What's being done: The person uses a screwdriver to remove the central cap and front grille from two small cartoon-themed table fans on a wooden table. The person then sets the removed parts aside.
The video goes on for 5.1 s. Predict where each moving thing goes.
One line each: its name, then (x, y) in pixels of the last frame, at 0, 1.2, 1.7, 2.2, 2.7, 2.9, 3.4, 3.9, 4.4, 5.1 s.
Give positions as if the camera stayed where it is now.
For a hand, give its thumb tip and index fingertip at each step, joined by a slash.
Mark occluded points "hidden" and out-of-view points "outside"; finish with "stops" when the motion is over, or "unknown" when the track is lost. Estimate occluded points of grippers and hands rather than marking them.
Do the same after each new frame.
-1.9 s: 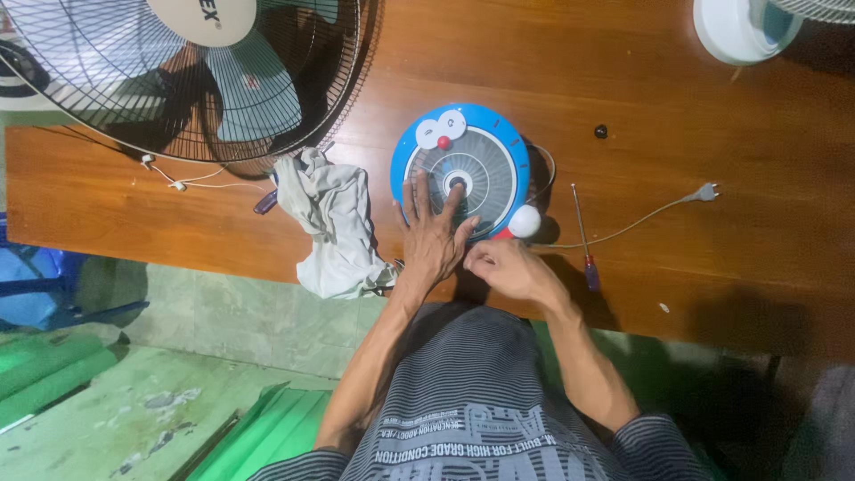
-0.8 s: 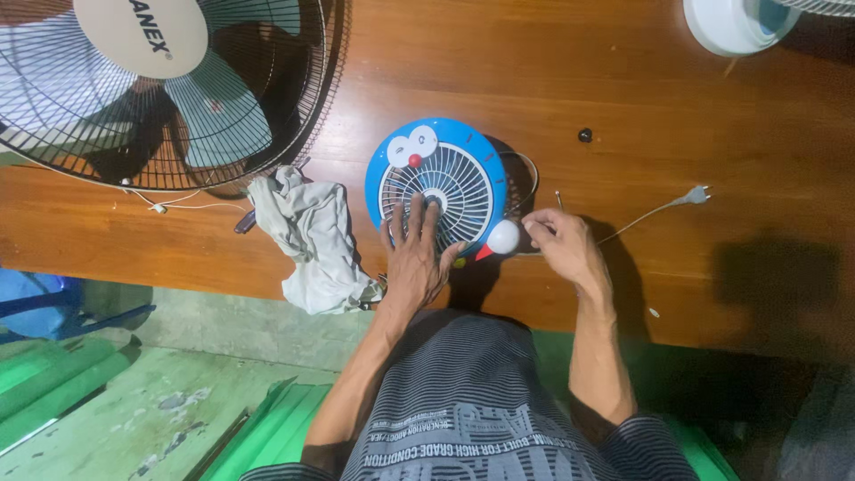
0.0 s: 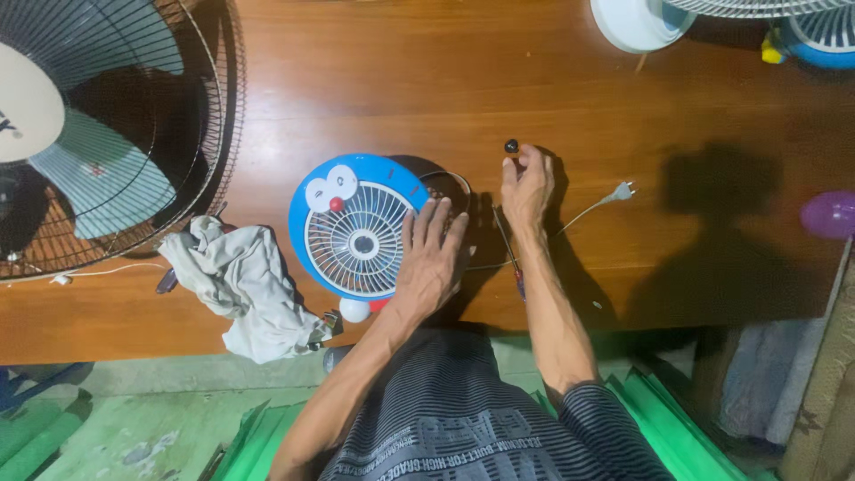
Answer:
small round black cap: (512, 146) (476, 245) (424, 293) (386, 271) (353, 251) (360, 245) (360, 245) (358, 253) (359, 244) (359, 244)
left hand: (470, 251)/(461, 215) (438, 274)/(443, 249) (412, 324)/(413, 288) (369, 301)/(367, 278) (371, 283)/(347, 254) (371, 280)/(345, 253) (371, 275)/(346, 248) (370, 269)/(344, 244) (401, 291)/(387, 273) (485, 324)/(490, 305)
right hand: (508, 163)/(523, 148) (487, 243)/(482, 240) (452, 279)/(440, 280) (407, 263)/(413, 253) (358, 254)/(361, 242) (365, 249)/(366, 239) (366, 251)/(363, 241) (364, 259)/(362, 241) (466, 255)/(467, 241) (523, 283)/(538, 273)

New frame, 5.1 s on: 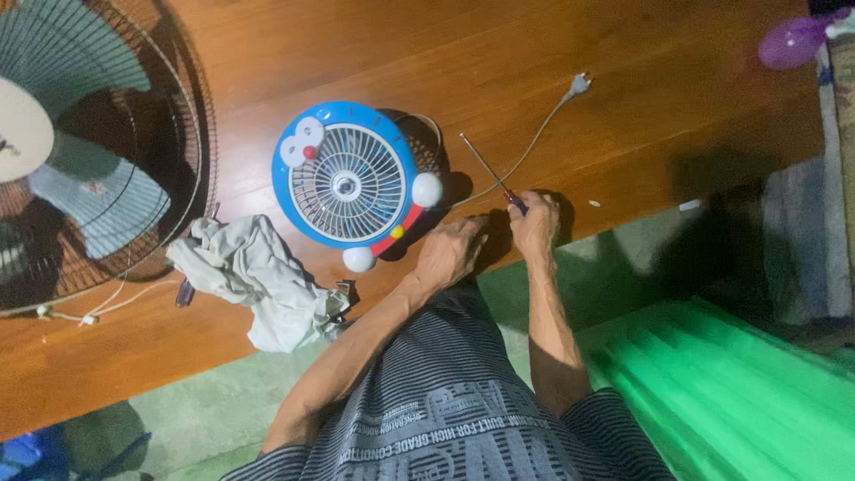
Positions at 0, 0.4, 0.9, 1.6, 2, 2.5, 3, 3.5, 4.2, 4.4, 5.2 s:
long screwdriver with purple and red handle: (497, 179) (496, 180) (514, 163) (297, 208) (272, 213) (276, 205) (278, 203) (258, 223) (271, 234) (272, 240) (250, 249)
left hand: (483, 239)/(482, 220) (480, 236)/(479, 220) (412, 219)/(407, 208) (363, 204)/(343, 191) (364, 202)/(351, 193) stops
right hand: (512, 207)/(524, 195) (511, 211)/(519, 206) (538, 165)/(551, 152) (361, 173)/(363, 133) (338, 179)/(329, 138) (339, 173)/(331, 133) (340, 171)/(332, 131) (327, 193)/(311, 166) (329, 208)/(339, 189) (334, 214)/(344, 204) (309, 226)/(330, 214)

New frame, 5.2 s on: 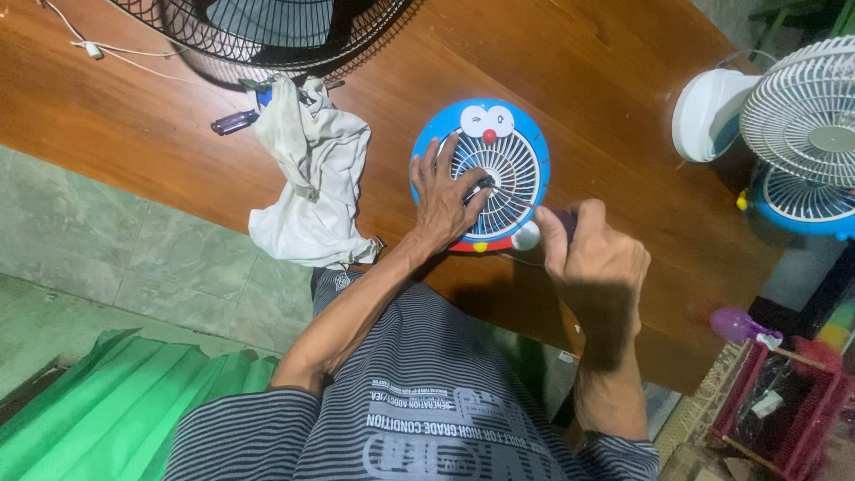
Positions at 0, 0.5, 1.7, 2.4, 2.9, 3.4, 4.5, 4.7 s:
long screwdriver with purple and red handle: (534, 207) (531, 207) (527, 192) (519, 191) stops
right hand: (540, 212)/(567, 220) (531, 207)/(559, 204) (531, 197)/(567, 186) (518, 195)/(549, 174) (520, 192)/(560, 196) (521, 190)/(564, 184) (519, 192)/(561, 195) (518, 196)/(552, 183)

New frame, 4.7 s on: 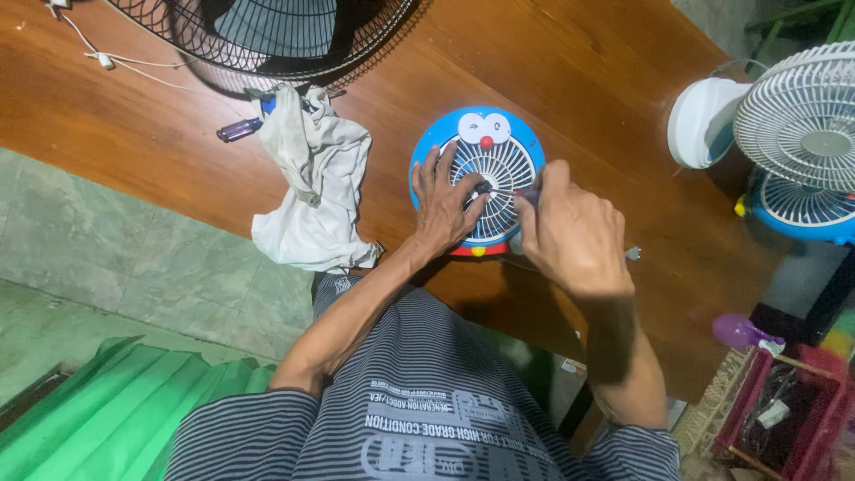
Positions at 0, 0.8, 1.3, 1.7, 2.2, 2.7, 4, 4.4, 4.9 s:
long screwdriver with purple and red handle: (516, 192) (514, 190) (514, 191) (524, 190) (538, 193) (534, 190) (519, 190) stops
right hand: (517, 197)/(549, 184) (520, 188)/(557, 192) (516, 191)/(550, 177) (530, 188)/(559, 181) (542, 187)/(564, 193) (533, 195)/(554, 190) (516, 194)/(551, 177) (517, 197)/(551, 189) (522, 188)/(557, 184)

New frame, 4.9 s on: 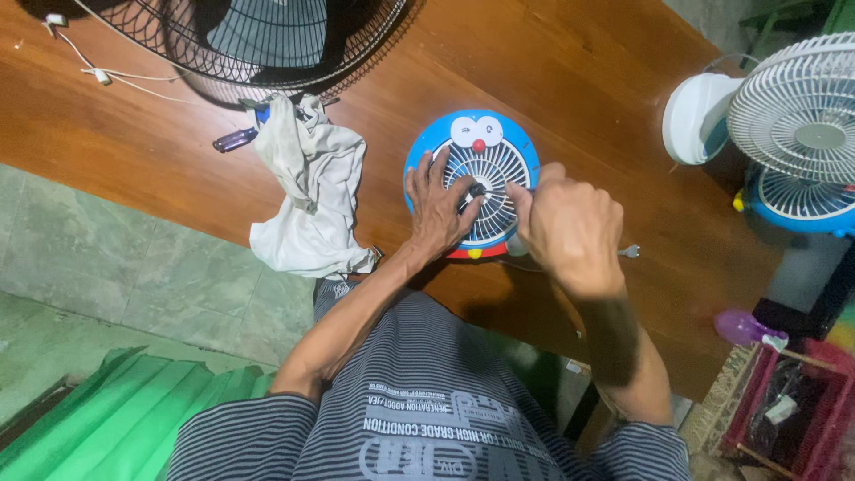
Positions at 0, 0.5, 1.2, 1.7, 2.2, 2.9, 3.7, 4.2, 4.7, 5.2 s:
right hand: (512, 192)/(548, 187) (513, 197)/(547, 180) (516, 205)/(536, 204) (514, 204)/(546, 198) (510, 203)/(535, 189) (520, 209)/(536, 190) (518, 217)/(519, 209) (522, 214)/(534, 192) (508, 197)/(542, 198) (508, 199)/(546, 201)

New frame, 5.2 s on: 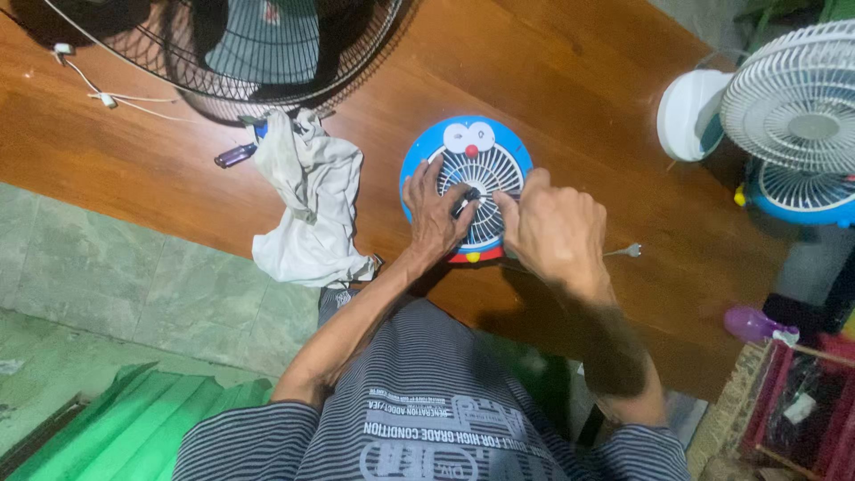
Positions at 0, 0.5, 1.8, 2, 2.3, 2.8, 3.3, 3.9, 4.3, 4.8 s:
long screwdriver with purple and red handle: (500, 196) (549, 198) (552, 202) (565, 204) (567, 211) (566, 217) (553, 218) (533, 208) (523, 202) (493, 189)
right hand: (502, 196)/(540, 197) (561, 206)/(586, 204) (561, 215)/(582, 208) (579, 211)/(595, 205) (584, 220)/(587, 218) (584, 227)/(589, 224) (570, 227)/(584, 223) (547, 217)/(563, 210) (534, 212)/(550, 202) (509, 206)/(508, 205)

